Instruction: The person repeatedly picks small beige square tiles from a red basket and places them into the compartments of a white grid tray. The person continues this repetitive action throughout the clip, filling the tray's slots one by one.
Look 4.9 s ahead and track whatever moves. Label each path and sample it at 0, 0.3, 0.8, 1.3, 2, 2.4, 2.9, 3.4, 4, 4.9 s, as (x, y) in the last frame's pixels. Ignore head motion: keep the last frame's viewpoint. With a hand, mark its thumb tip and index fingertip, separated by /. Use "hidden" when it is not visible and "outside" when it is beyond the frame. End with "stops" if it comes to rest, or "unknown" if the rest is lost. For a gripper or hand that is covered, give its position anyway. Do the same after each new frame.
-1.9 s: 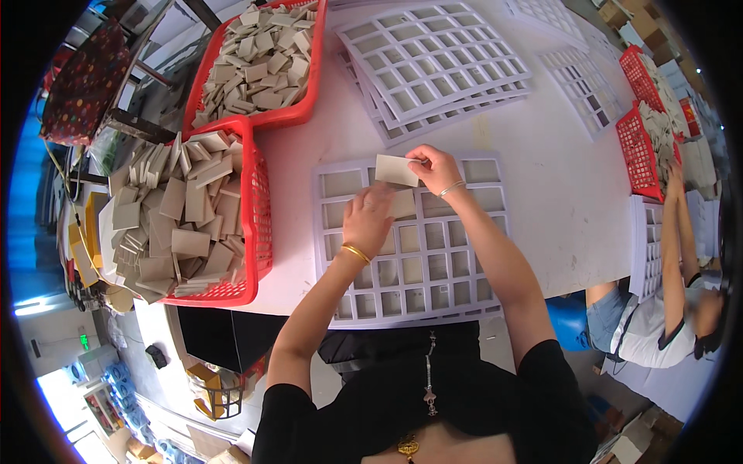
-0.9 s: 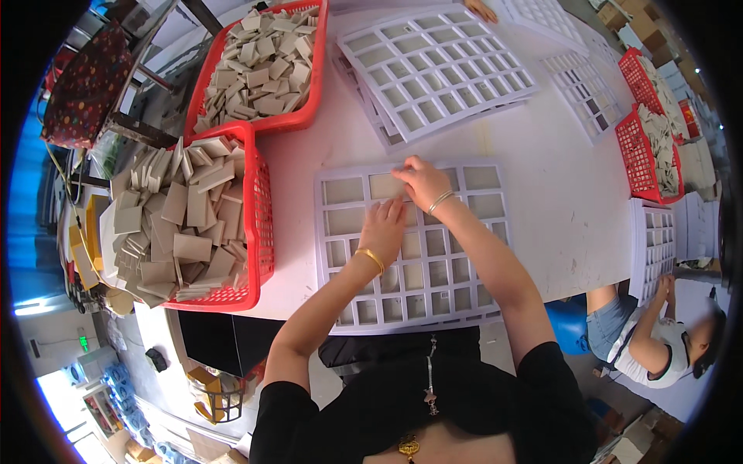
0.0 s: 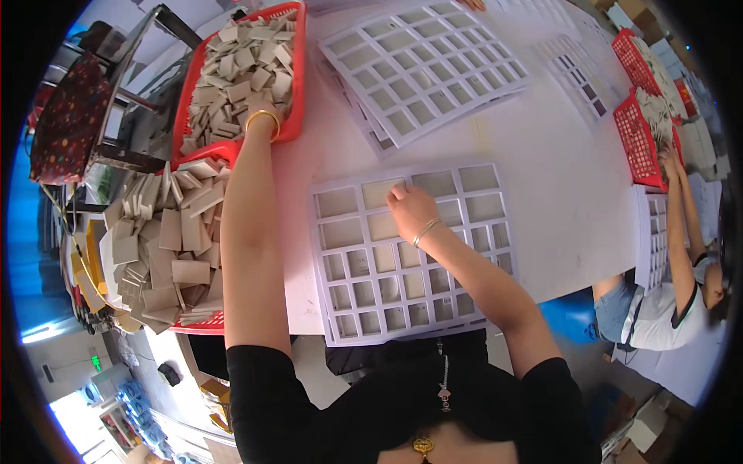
white grid tray: (412, 252) (412, 252) (412, 252) (412, 252) (412, 252) (412, 252) (417, 247) (452, 245) (580, 238) (666, 241)
large beige tile: (381, 193) (381, 193) (381, 193) (381, 193) (381, 193) (381, 193) (381, 193) (437, 188) (567, 191) (631, 214)
large beige tile: (387, 224) (387, 224) (387, 224) (387, 224) (387, 224) (387, 224) (387, 224) (436, 232) (570, 215) (634, 242)
small beige tile: hidden (257, 93) (385, 288) (389, 285) (387, 283) (389, 284) (389, 284) (416, 294) (569, 265) hidden
left hand: (283, 112)/(270, 107) (264, 98)/(258, 99) (384, 283)/(392, 279) (388, 287)/(397, 276) (383, 302)/(394, 283) (374, 293)/(384, 275) (336, 286)/(319, 264) (353, 290)/(326, 267) (495, 269)/(494, 230) (217, 195)/(211, 178)
right hand: (402, 211)/(394, 200) (401, 207)/(395, 199) (404, 208)/(396, 196) (404, 213)/(395, 196) (398, 212)/(395, 197) (395, 207)/(395, 187) (509, 251)/(517, 241) (560, 264)/(556, 257) (646, 240)/(661, 237) (496, 220)/(497, 194)

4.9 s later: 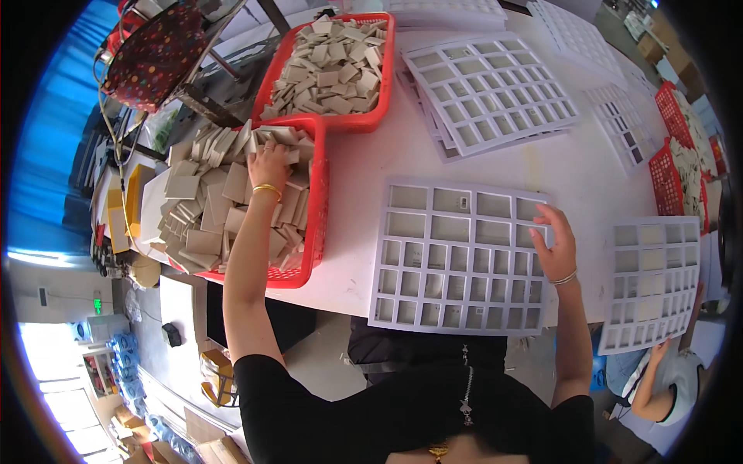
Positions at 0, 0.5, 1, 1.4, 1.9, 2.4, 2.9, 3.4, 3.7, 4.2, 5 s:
large beige tile: hidden (347, 236) (444, 252) (447, 227) (456, 230) stops
large beige tile: hidden (387, 237) (503, 252) (537, 222) (488, 187) (455, 203) stops
left hand: (285, 167)/(283, 150) (356, 246)/(317, 214) (431, 244)/(424, 223) (434, 227)/(427, 213) (433, 232)/(436, 221) (426, 249)/(437, 238) (436, 184)/(441, 172) (361, 87)/(365, 51) (373, 91)/(378, 65) (341, 70)/(329, 53) (431, 228)/(421, 222)
right hand: (537, 231)/(541, 207) (464, 265)/(461, 240) (504, 241)/(501, 240) (531, 225)/(533, 218) (493, 197)/(499, 179) (468, 201)/(463, 196) (458, 216)/(449, 205) (452, 223)/(447, 211) (451, 224)/(447, 212) (449, 219)/(444, 211) (440, 244)/(446, 226)

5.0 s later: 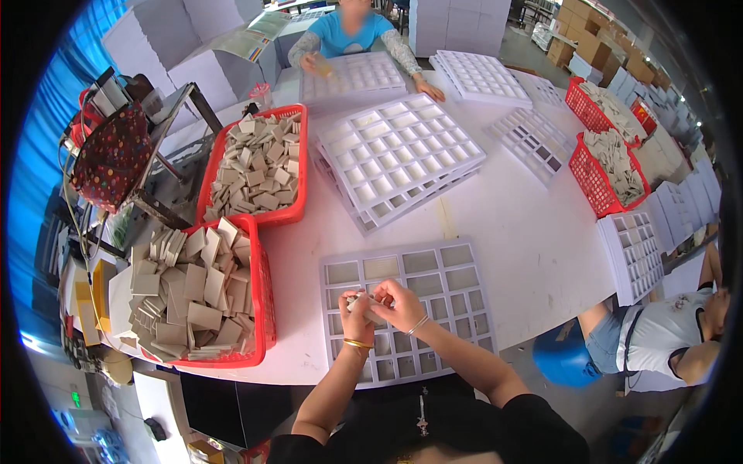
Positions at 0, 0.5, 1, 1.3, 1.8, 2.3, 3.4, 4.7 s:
small beige tile: (374, 309) (408, 292) (402, 317) (400, 318) hidden hidden (399, 318) (399, 318)
small beige tile: (362, 306) (339, 320) (356, 324) (367, 317) (379, 317) (378, 320) (379, 319) hidden
small beige tile: (359, 307) (336, 325) (350, 332) (358, 323) (352, 325) (358, 325) (404, 342) (403, 346)
small beige tile: (355, 309) (334, 330) (348, 339) (354, 327) (350, 330) (354, 331) (381, 343) (382, 348)
left hand: (363, 296)/(353, 292) (327, 309)/(331, 302) (349, 323)/(344, 317) (363, 315)/(356, 308) (348, 311)/(345, 299) (367, 329)/(356, 314) (371, 341)/(379, 330) (369, 332)/(382, 319)
right hand: (372, 307)/(374, 291) (416, 292)/(415, 282) (404, 312)/(397, 316) (403, 317)/(397, 308) (382, 310)/(383, 305) (378, 314)/(381, 306) (409, 338)/(407, 332) (407, 331)/(400, 324)

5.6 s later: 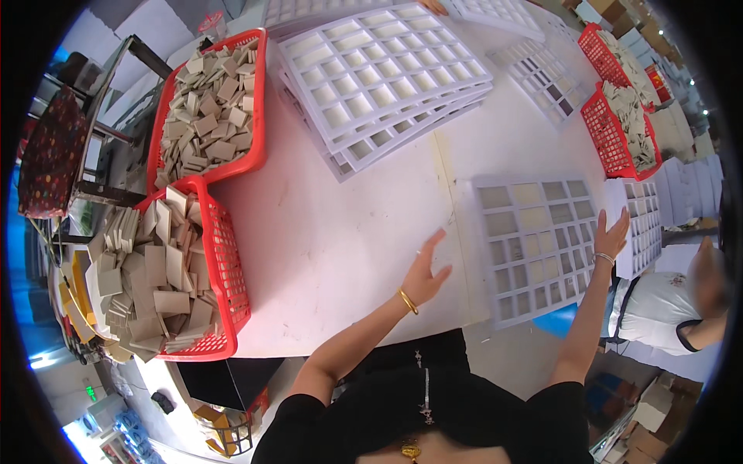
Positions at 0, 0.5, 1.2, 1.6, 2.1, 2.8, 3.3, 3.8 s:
white grid tray: (541, 245) (575, 233) stops
stack of white grid trays: (384, 95) (386, 90) (400, 160) (403, 240) (396, 243) (383, 273) stops
white grid tray: (384, 73) (387, 68) (399, 140) (402, 221) (393, 225) (384, 259) stops
large beige tile: (533, 219) (548, 216) (570, 212) stops
large beige tile: (527, 194) (543, 192) (564, 190) stops
left hand: (445, 268)/(439, 233) (328, 175)/(311, 155) (299, 230)/(292, 218) (304, 313)/(295, 302) (296, 295)/(294, 287) (283, 357)/(279, 346) (197, 264)/(170, 251) (204, 273)/(186, 260)
right hand: (601, 210)/(622, 206) (489, 131)/(499, 117) (494, 223)/(499, 213) (500, 295)/(504, 279) (504, 291)/(508, 272) (524, 298)/(521, 284) (468, 264)/(462, 259) (432, 283)/(425, 277)

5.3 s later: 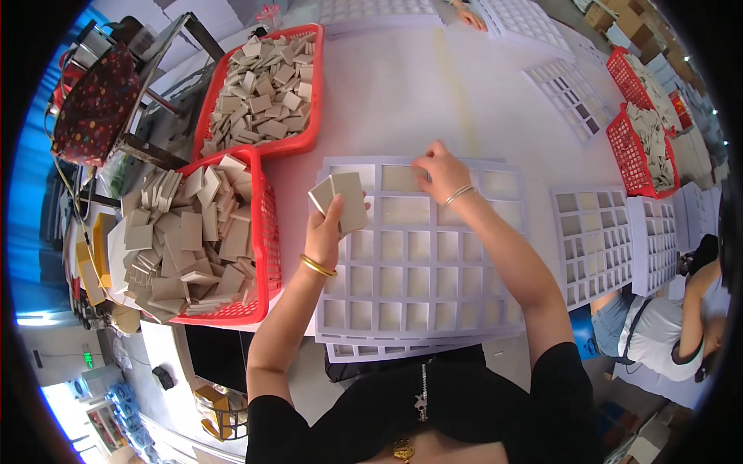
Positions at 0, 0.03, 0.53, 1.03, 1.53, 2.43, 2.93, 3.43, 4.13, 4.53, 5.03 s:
large beige tile: (349, 202) (352, 200) (407, 196) (402, 211) stops
large beige tile: (327, 198) (330, 196) (338, 188) (360, 216) (204, 222) hidden hidden hidden hidden hidden hidden
small beige tile: hidden hidden hidden hidden hidden hidden hidden (339, 135) (393, 246) stops
small beige tile: hidden hidden hidden hidden hidden hidden hidden (309, 113) (329, 240) (370, 257) (408, 269)
small beige tile: hidden hidden hidden hidden hidden hidden hidden (314, 121) (338, 253) (372, 265) (397, 275)
small beige tile: hidden hidden hidden hidden hidden hidden hidden (316, 129) (344, 265) (370, 278) (382, 278)
small beige tile: hidden hidden hidden hidden hidden hidden hidden hidden (347, 272) (367, 290) (373, 284)
left hand: (338, 195)/(351, 188) (341, 194)/(354, 187) (344, 188)/(346, 180) (366, 230)/(347, 197) (229, 233)/(221, 209) (245, 149)/(249, 133) (243, 126)/(239, 116) (305, 122)/(318, 114) (322, 248)/(341, 243) (370, 270)/(378, 257) (394, 281)/(386, 266)
right hand: (424, 176)/(418, 163) (424, 178)/(416, 163) (424, 198)/(421, 182) (421, 209)/(420, 198) (424, 217)/(419, 210) (427, 225)/(421, 222) (423, 226)/(420, 221) (407, 188)/(409, 162) (394, 235)/(393, 236) (395, 244)/(391, 235) (422, 278)/(404, 256)

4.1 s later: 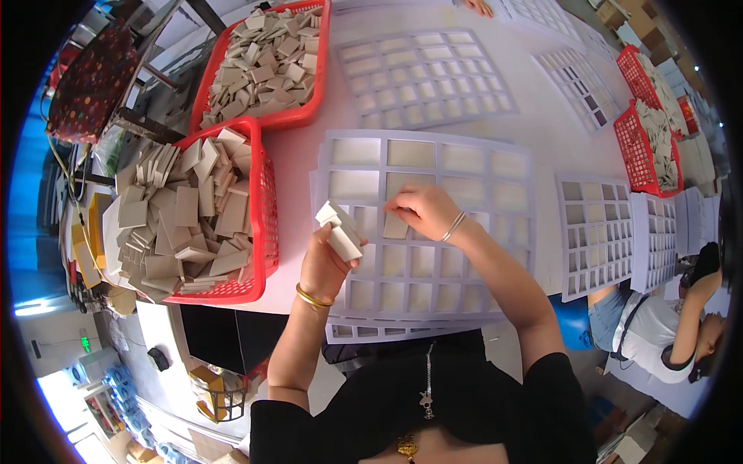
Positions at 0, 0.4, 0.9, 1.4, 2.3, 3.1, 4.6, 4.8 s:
small beige tile: (331, 215) (373, 234) (413, 247) (426, 219) (424, 223) stops
small beige tile: (339, 229) (375, 242) (400, 254) (385, 247) (422, 244) (421, 262) stops
small beige tile: (345, 241) (372, 256) (385, 256) (363, 250) (383, 247) (391, 258) stops
small beige tile: (348, 249) (369, 269) (375, 262) (348, 257) (365, 257) hidden hidden hidden
left hand: (323, 223)/(343, 218) (373, 248)/(381, 234) (397, 259)/(389, 244) (365, 254)/(357, 241) (385, 255)/(375, 243) (386, 256)/(393, 235) (315, 278)/(308, 253) (321, 283)/(312, 254)
right hand: (398, 212)/(396, 213) (400, 221)/(396, 211) (427, 257)/(409, 234) (440, 213)/(434, 206) (434, 247)/(435, 234) (430, 266)/(428, 254) (528, 246)/(549, 226) (514, 259)/(533, 243)

